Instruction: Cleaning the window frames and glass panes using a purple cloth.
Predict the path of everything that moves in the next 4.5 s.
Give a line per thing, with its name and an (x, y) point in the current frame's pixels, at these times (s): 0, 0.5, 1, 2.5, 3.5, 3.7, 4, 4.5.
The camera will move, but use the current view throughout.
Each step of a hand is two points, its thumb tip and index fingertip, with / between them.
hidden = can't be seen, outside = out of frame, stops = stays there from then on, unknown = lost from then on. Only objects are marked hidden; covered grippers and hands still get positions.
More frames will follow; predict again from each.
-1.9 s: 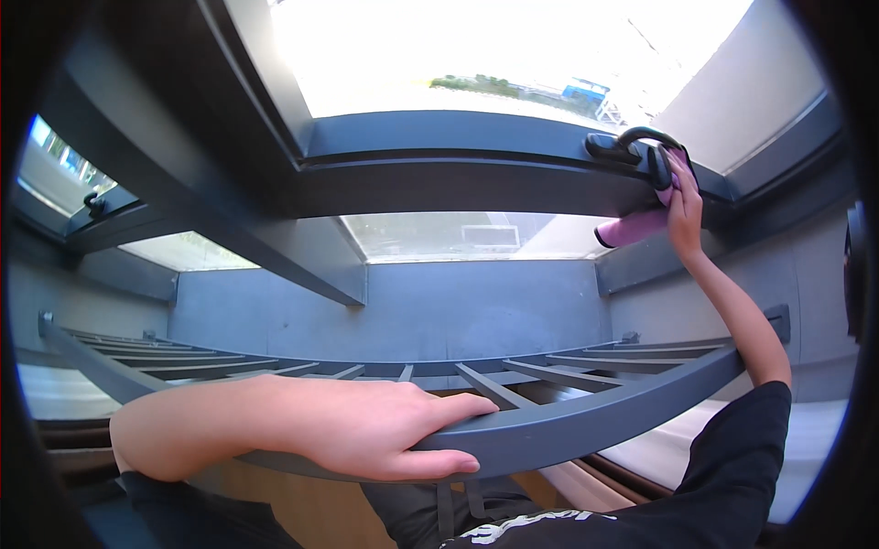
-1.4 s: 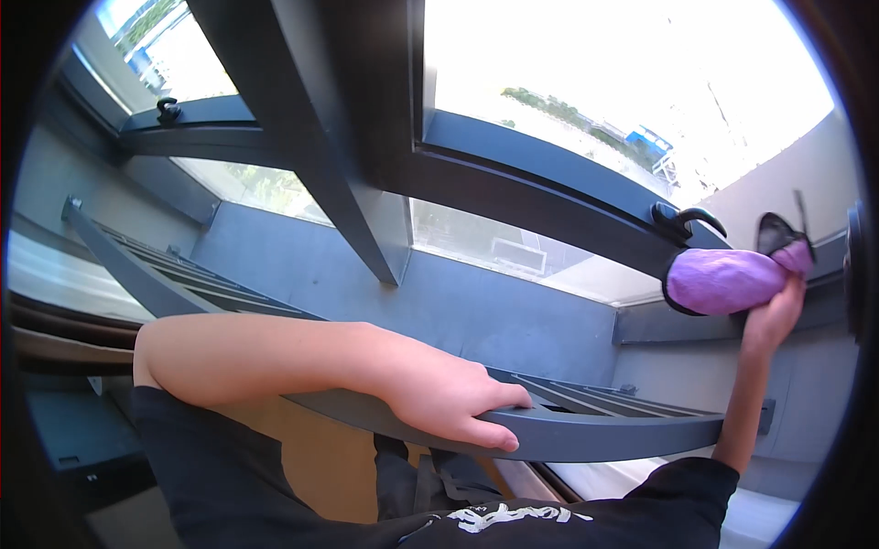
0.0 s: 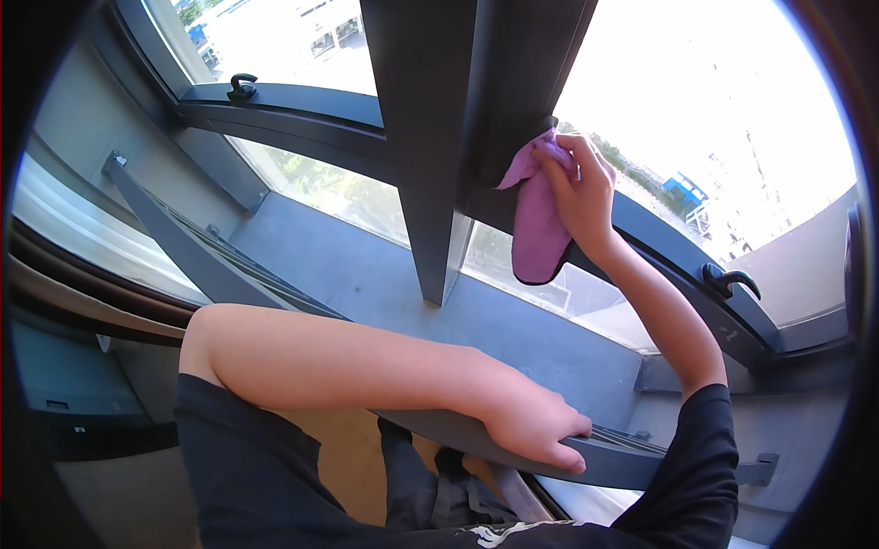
purple cloth with black trim: (540, 209) (541, 219) (589, 251) (600, 260) (231, 455) (233, 320) (243, 283) (163, 190)
left hand: (580, 465)/(573, 435) (576, 464)/(569, 434) (579, 467)/(571, 433) (231, 325)/(217, 276) (225, 413)/(222, 392) (187, 291)/(178, 279) (113, 168)/(116, 165) (144, 140)/(146, 142)
right hand: (543, 156)/(549, 144) (530, 184)/(531, 171) (599, 228)/(593, 214) (675, 282)/(650, 212) (254, 522)/(348, 412) (290, 256)/(330, 255) (238, 227)/(266, 230) (138, 173)/(154, 169)

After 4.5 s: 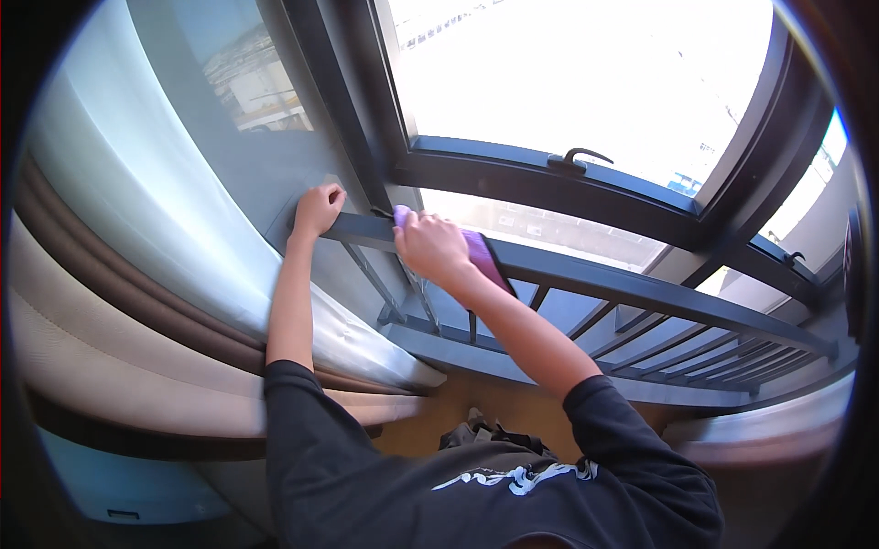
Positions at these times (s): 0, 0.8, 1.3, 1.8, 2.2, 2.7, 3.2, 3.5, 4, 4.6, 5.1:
purple cloth with black trim: (464, 255) (693, 321) (545, 276) (587, 285) (673, 308) (567, 276) (486, 270) (667, 303) (634, 291) (535, 274) (689, 321)
left hand: (339, 193)/(338, 197) (340, 185)/(340, 189) (356, 190)/(348, 206) (350, 197)/(339, 210) (349, 200)/(339, 213) (350, 196)/(345, 213) (328, 191)/(326, 209) stops
right hand: (401, 232)/(418, 229) (706, 278)/(702, 280) (485, 231)/(493, 247) (556, 242)/(561, 262) (690, 277)/(687, 284) (524, 252)/(533, 258) (445, 233)/(456, 250) (674, 268)/(672, 279) (597, 263)/(602, 266) (482, 245)/(487, 250) (713, 286)/(706, 289)

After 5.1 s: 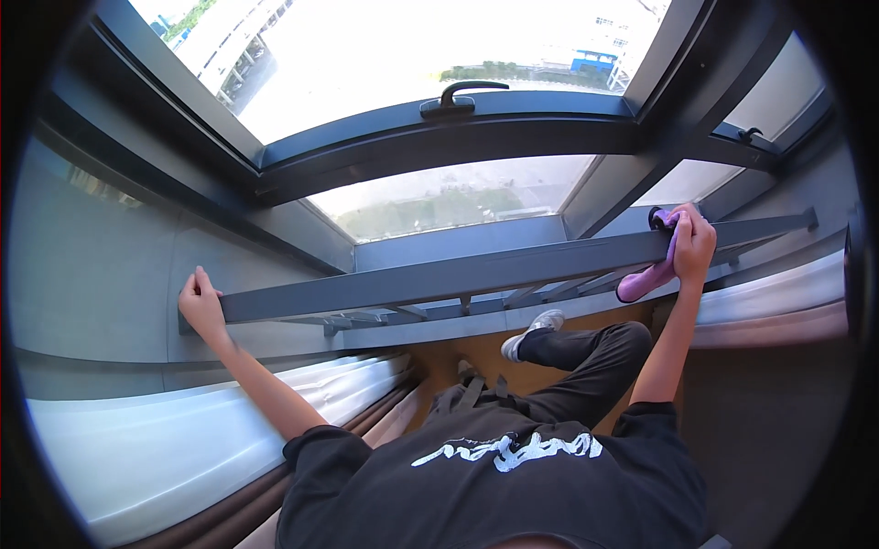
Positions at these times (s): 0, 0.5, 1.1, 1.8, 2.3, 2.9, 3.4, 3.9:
purple cloth with black trim: (659, 258) (408, 291) (537, 263) (558, 260) (275, 293) (641, 262) (376, 285) (437, 279)
right hand: (681, 214)/(672, 215) (337, 291)/(340, 266) (531, 250)/(532, 234) (551, 241)/(553, 229) (243, 317)/(251, 287) (667, 221)/(653, 215) (290, 294)/(313, 288) (354, 277)/(375, 269)

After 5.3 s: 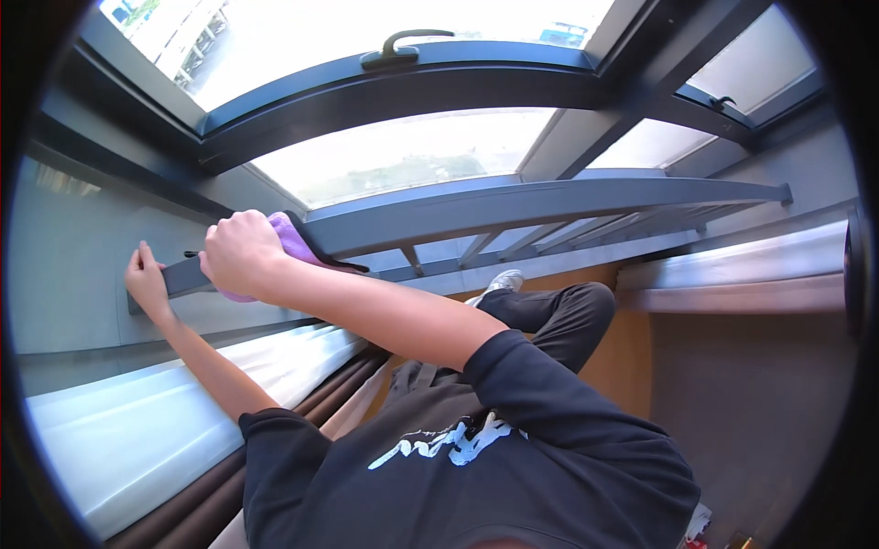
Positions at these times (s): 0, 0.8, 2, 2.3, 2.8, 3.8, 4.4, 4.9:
purple cloth with black trim: (277, 247) (586, 210) (631, 217) (350, 238) (356, 242) (263, 257) (627, 198) (332, 239)
right hand: (218, 256)/(238, 253) (582, 172)/(578, 165) (638, 174)/(637, 159) (295, 252)/(300, 213) (328, 257)/(348, 206) (196, 266)/(212, 251) (640, 151)/(644, 153) (260, 241)/(276, 239)

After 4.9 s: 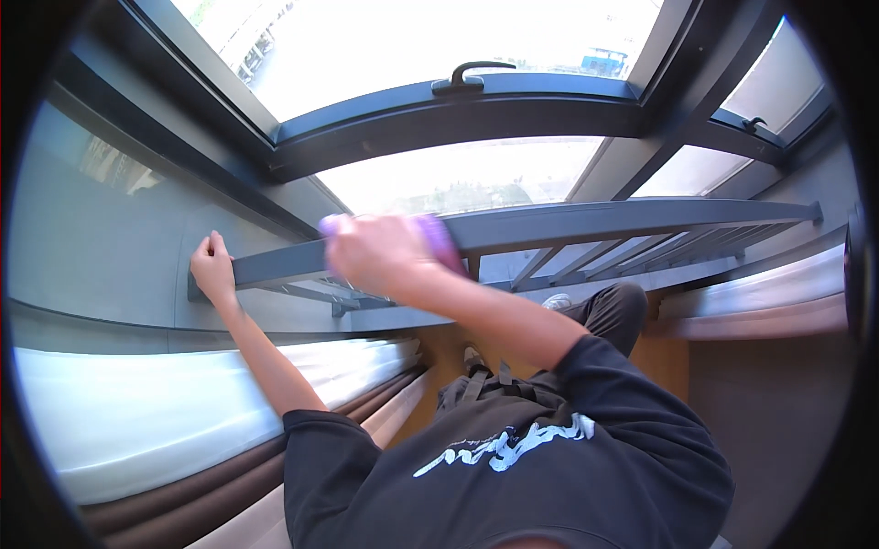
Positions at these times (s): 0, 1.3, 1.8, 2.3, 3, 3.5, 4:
purple cloth with black trim: (409, 244) (576, 234) (585, 233) (586, 232) (583, 218) (573, 209) hidden
right hand: (341, 239)/(354, 239) (567, 193)/(577, 199) (576, 192)/(583, 194) (579, 195)/(590, 200) (565, 241)/(579, 200) (605, 155)/(590, 161) unknown

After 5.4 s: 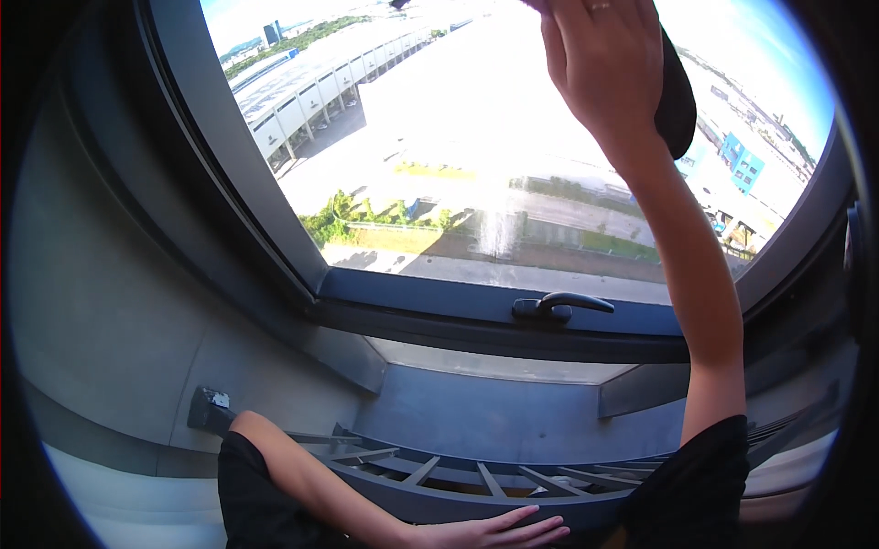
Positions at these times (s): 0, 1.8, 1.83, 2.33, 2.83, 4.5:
purple cloth with black trim: (646, 69) outside outside (413, 272) outside hidden

